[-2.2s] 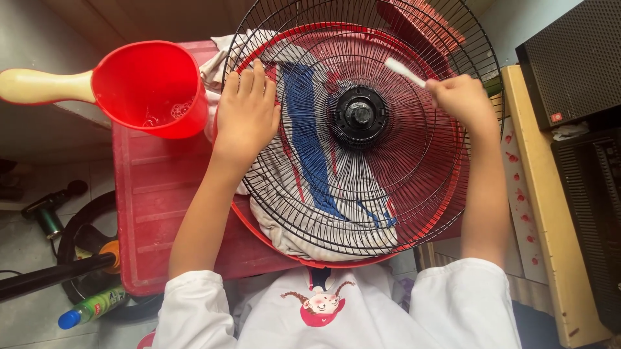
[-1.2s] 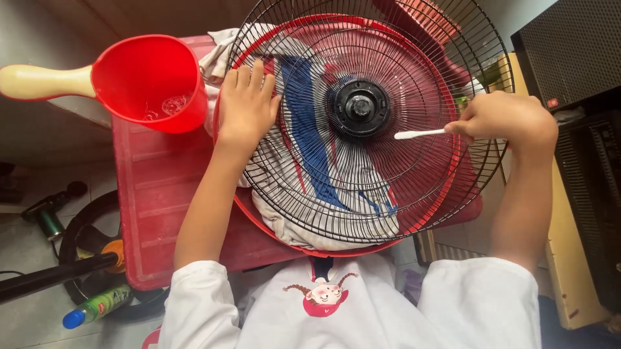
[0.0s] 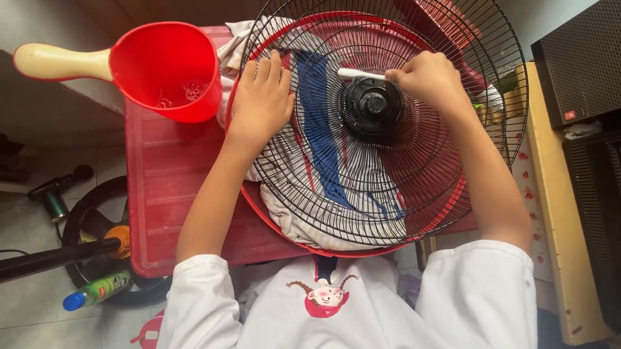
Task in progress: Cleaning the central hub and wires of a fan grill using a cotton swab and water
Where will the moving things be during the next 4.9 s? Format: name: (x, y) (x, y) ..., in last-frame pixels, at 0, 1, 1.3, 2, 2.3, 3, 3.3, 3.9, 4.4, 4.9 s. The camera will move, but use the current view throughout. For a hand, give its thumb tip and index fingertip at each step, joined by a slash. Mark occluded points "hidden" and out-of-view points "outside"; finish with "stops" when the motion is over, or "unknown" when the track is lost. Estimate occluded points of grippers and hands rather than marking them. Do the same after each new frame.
white toothbrush: (365, 75) (394, 144) (425, 124) (418, 87) (363, 102) (345, 127) (386, 109) (372, 105) (405, 113) (407, 112)
right hand: (390, 73)/(401, 80) (420, 133)/(445, 145) (451, 117)/(468, 134) (444, 90)/(453, 114) (392, 108)/(400, 125) (373, 126)/(385, 138) (411, 110)/(429, 126) (400, 107)/(412, 122) (433, 110)/(443, 119) (434, 110)/(444, 120)

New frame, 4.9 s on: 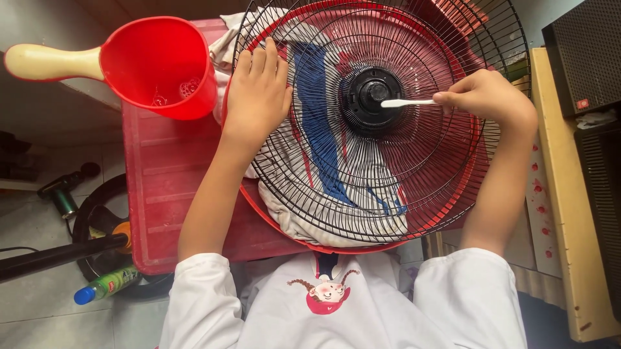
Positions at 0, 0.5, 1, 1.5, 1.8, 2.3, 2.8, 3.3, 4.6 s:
white toothbrush: (409, 102) (397, 71) (381, 84) (411, 113) (417, 93) (384, 77) (399, 118) (403, 76) (378, 94)
right hand: (438, 99)/(448, 109) (425, 77)/(432, 94) (407, 90)/(415, 100) (438, 108)/(451, 122) (443, 94)/(451, 106) (411, 83)/(421, 95) (426, 114)/(440, 127) (432, 84)/(439, 95) (406, 94)/(417, 107)

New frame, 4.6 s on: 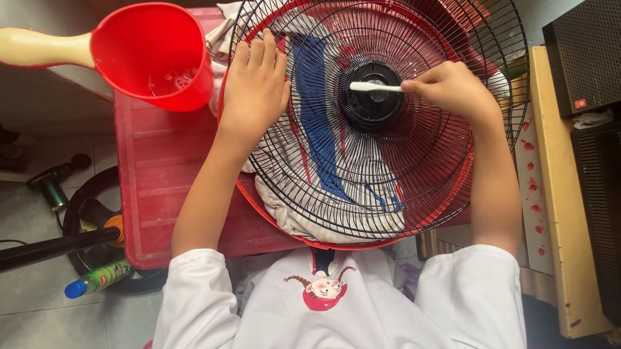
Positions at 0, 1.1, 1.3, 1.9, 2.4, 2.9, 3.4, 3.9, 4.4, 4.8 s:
white toothbrush: (377, 87) (371, 106) (378, 109) (372, 86) (371, 90) (368, 105) (370, 98) (373, 90) (376, 94) (376, 98)
right hand: (405, 88)/(416, 101) (395, 106)/(411, 122) (403, 107)/(419, 122) (398, 87)/(408, 102) (397, 93)/(410, 110) (393, 103)/(407, 117) (396, 94)/(411, 108) (400, 91)/(415, 107) (403, 92)/(415, 104) (405, 97)/(420, 109)

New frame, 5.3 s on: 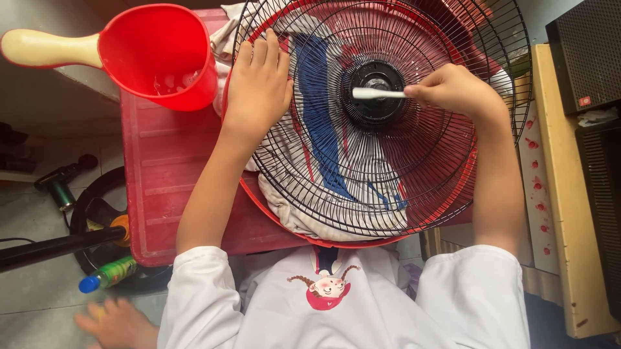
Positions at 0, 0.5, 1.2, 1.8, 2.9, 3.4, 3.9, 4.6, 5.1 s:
white toothbrush: (380, 93) (383, 118) (389, 105) (388, 99) (391, 100) (409, 104) (415, 97) (416, 91) (377, 84)
right hand: (410, 92)/(425, 108) (411, 114)/(424, 125) (416, 103)/(430, 108) (416, 94)/(428, 95) (418, 97)/(431, 97) (438, 102)/(448, 109) (442, 95)/(452, 104) (446, 91)/(450, 98) (408, 87)/(408, 91)

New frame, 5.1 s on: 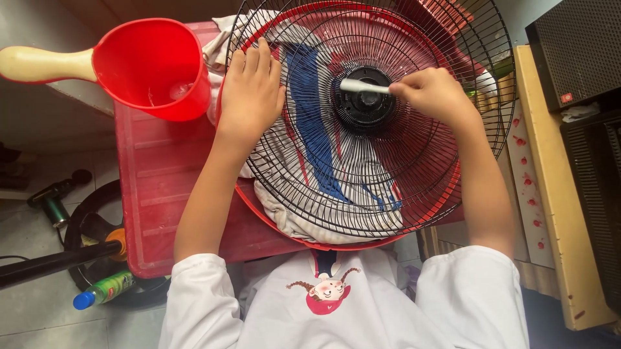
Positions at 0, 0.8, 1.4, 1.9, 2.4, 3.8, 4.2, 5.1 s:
white toothbrush: (367, 87) (378, 72) (397, 84) (413, 80) (420, 72) (421, 82) (410, 47) (355, 61)
right hand: (397, 89)/(397, 93) (405, 76)/(413, 90) (424, 88)/(434, 108) (439, 83)/(444, 94) (444, 78)/(452, 98) (447, 79)/(457, 89) (434, 59)/(437, 68) (379, 71)/(388, 78)

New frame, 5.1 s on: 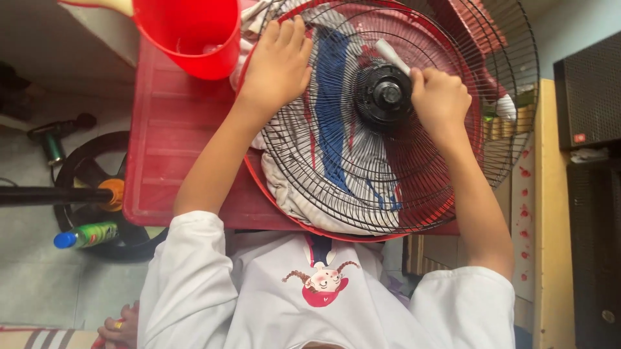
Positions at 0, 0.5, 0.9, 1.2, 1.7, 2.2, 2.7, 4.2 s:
white toothbrush: (395, 58) (410, 58) (354, 115) (405, 137) (384, 126) (365, 93) (397, 57) (456, 55)
right hand: (417, 72)/(423, 81) (435, 66)/(441, 79) (382, 113)/(393, 116) (429, 133)/(444, 142) (409, 122)/(421, 125) (392, 91)/(408, 98) (421, 63)/(437, 84) (476, 69)/(477, 87)

